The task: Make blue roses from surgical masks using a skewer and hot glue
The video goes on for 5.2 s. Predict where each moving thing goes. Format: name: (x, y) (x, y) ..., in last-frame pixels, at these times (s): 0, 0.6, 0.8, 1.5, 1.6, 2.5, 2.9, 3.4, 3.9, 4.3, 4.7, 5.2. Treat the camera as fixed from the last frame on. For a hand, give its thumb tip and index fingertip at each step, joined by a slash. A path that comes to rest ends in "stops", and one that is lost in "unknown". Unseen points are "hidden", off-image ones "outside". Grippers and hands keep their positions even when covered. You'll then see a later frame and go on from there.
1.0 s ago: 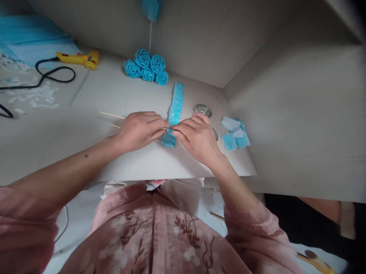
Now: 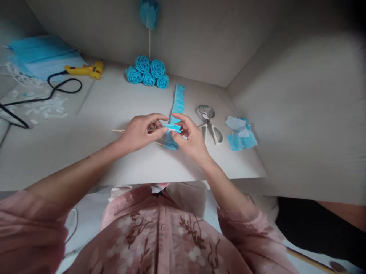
wooden skewer with rolled blue mask bud: (169, 127) (166, 125) (166, 123) (166, 121) (165, 122) (165, 120) (168, 124) (164, 121) stops
left hand: (167, 130)/(166, 123) (165, 125)/(158, 129) (164, 124)/(158, 127) (160, 120)/(160, 124) (160, 121)/(160, 124) (159, 120)/(159, 115) (163, 126)/(160, 128) (163, 123)/(158, 126) (158, 124)/(160, 127) (157, 125)/(160, 129) (159, 122)/(160, 126) (158, 121)/(159, 125)
right hand: (170, 131)/(170, 115) (168, 126)/(167, 111) (173, 124)/(169, 114) (164, 121)/(167, 130) (165, 122)/(167, 131) (170, 123)/(170, 130) (166, 127)/(173, 132) (174, 121)/(171, 121) (166, 124)/(168, 129) (166, 125)/(168, 130) (170, 124)/(170, 127) (169, 122)/(171, 127)

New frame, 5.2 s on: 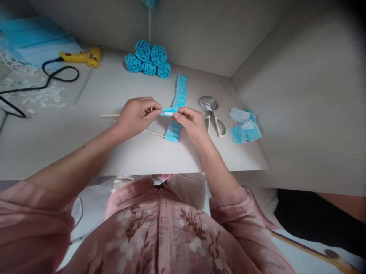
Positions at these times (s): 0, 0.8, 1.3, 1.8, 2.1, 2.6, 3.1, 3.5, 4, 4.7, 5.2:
wooden skewer with rolled blue mask bud: (166, 112) (161, 105) (161, 105) (161, 106) (161, 106) (160, 105) (162, 107) (169, 98) (170, 96) (167, 102) (168, 106)
left hand: (160, 111)/(161, 116) (157, 109)/(157, 111) (154, 110)/(157, 113) (156, 110)/(156, 113) (156, 110)/(157, 112) (154, 101)/(154, 99) (157, 107)/(156, 111) (100, 57)/(102, 59) (55, 48)/(45, 60) (162, 108)/(160, 103) (163, 107)/(162, 110)
right hand: (171, 112)/(174, 118) (163, 109)/(166, 117) (164, 111)/(165, 119) (163, 111)/(165, 119) (163, 111)/(166, 118) (165, 109)/(167, 117) (164, 110)/(168, 117) (174, 102)/(177, 112) (176, 102)/(177, 111) (173, 102)/(175, 112) (164, 115)/(166, 103)

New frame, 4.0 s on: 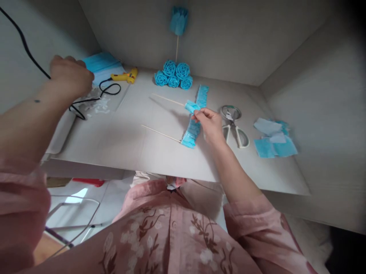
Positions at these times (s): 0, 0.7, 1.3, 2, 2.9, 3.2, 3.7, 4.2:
wooden skewer with rolled blue mask bud: (189, 106) (185, 111) (186, 115) (187, 117) (187, 117) (187, 115) (188, 113) (193, 114)
left hand: (110, 73)/(102, 81) (181, 116)/(180, 112) (182, 115)/(181, 117) (181, 117)/(181, 120) (181, 116)/(182, 119) (181, 115)/(183, 119) (182, 114)/(182, 116) (185, 117)/(184, 113)
right hand: (194, 111)/(195, 119) (191, 111)/(193, 120) (182, 122)/(185, 111) (183, 121)/(185, 115) (184, 120)/(188, 117) (183, 120)/(189, 117) (197, 107)/(198, 92) (187, 113)/(192, 98)

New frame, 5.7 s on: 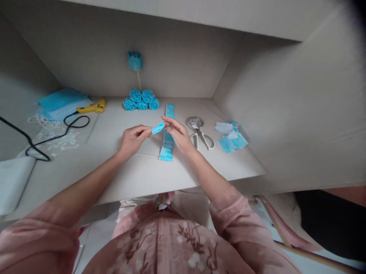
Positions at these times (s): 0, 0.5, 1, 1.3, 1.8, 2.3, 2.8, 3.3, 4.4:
right hand: (164, 127)/(160, 118) (156, 132)/(159, 129) (159, 128)/(161, 131) (159, 133)/(157, 122) (157, 131)/(159, 132) (158, 130)/(159, 131) (157, 131)/(158, 123) (157, 131)/(158, 124) (158, 131)/(160, 129)

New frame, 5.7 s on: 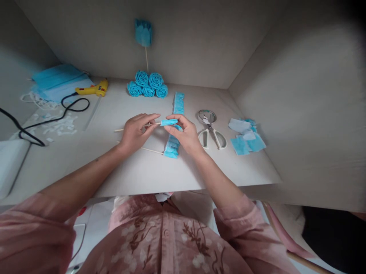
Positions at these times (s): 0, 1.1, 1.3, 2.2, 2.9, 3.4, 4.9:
wooden skewer with rolled blue mask bud: (165, 123) (157, 119) (154, 117) (162, 124) stops
left hand: (157, 123)/(160, 117) (152, 119)/(153, 121) (149, 118)/(151, 119) (156, 123)/(157, 124) (157, 124)/(161, 124) (162, 129)/(161, 127) (159, 126)/(159, 127)
right hand: (163, 126)/(165, 119) (189, 107)/(183, 103) (195, 105)/(184, 107) (160, 131)/(163, 116) (164, 128)/(165, 119) (163, 129)/(164, 126) (172, 125)/(172, 131)

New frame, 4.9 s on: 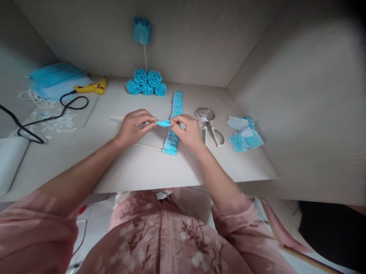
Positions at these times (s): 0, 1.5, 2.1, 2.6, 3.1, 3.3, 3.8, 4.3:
right hand: (170, 122)/(171, 128) (169, 122)/(166, 121) (172, 121)/(168, 121) (182, 113)/(176, 112) (194, 116)/(186, 119) (183, 128)/(180, 123) (157, 126)/(163, 116) (157, 121)/(162, 122)

